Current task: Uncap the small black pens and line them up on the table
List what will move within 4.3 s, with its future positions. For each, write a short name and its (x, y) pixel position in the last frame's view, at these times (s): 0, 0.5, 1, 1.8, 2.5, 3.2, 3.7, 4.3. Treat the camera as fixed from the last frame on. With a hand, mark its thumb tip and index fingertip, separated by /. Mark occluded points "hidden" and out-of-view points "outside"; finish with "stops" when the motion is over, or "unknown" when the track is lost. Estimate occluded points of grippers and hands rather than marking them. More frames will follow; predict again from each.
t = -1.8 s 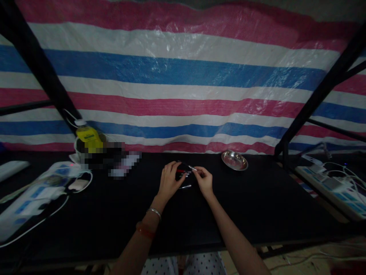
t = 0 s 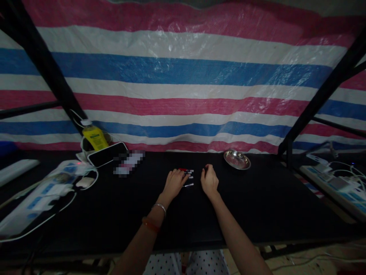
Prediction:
small black pen: (187, 174) (187, 174) (187, 174) (187, 176) (188, 176) (183, 167) (195, 160) (187, 172)
left hand: (190, 175)/(185, 179) (191, 178)/(185, 180) (192, 180)/(184, 183) (192, 180)/(184, 183) (190, 176)/(184, 182) (154, 166)/(154, 169) (183, 169)/(176, 155) (187, 174)/(189, 172)
right hand: (204, 170)/(205, 167) (199, 174)/(201, 169) (197, 173)/(195, 169) (191, 177)/(190, 174) (191, 178)/(190, 174) (191, 171)/(190, 169) (199, 167)/(196, 167) (198, 168)/(194, 168)

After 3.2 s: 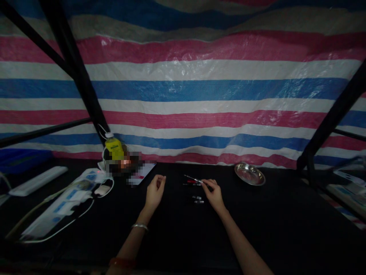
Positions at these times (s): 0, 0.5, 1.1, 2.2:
small black pen: (193, 179) (205, 172) (197, 185) (194, 190)
left hand: (165, 177)/(165, 180) (193, 182)/(186, 167) (197, 187)/(199, 185) (182, 180)/(180, 170)
right hand: (201, 183)/(200, 181) (210, 180)/(206, 180) (208, 180)/(204, 181) (210, 184)/(209, 182)

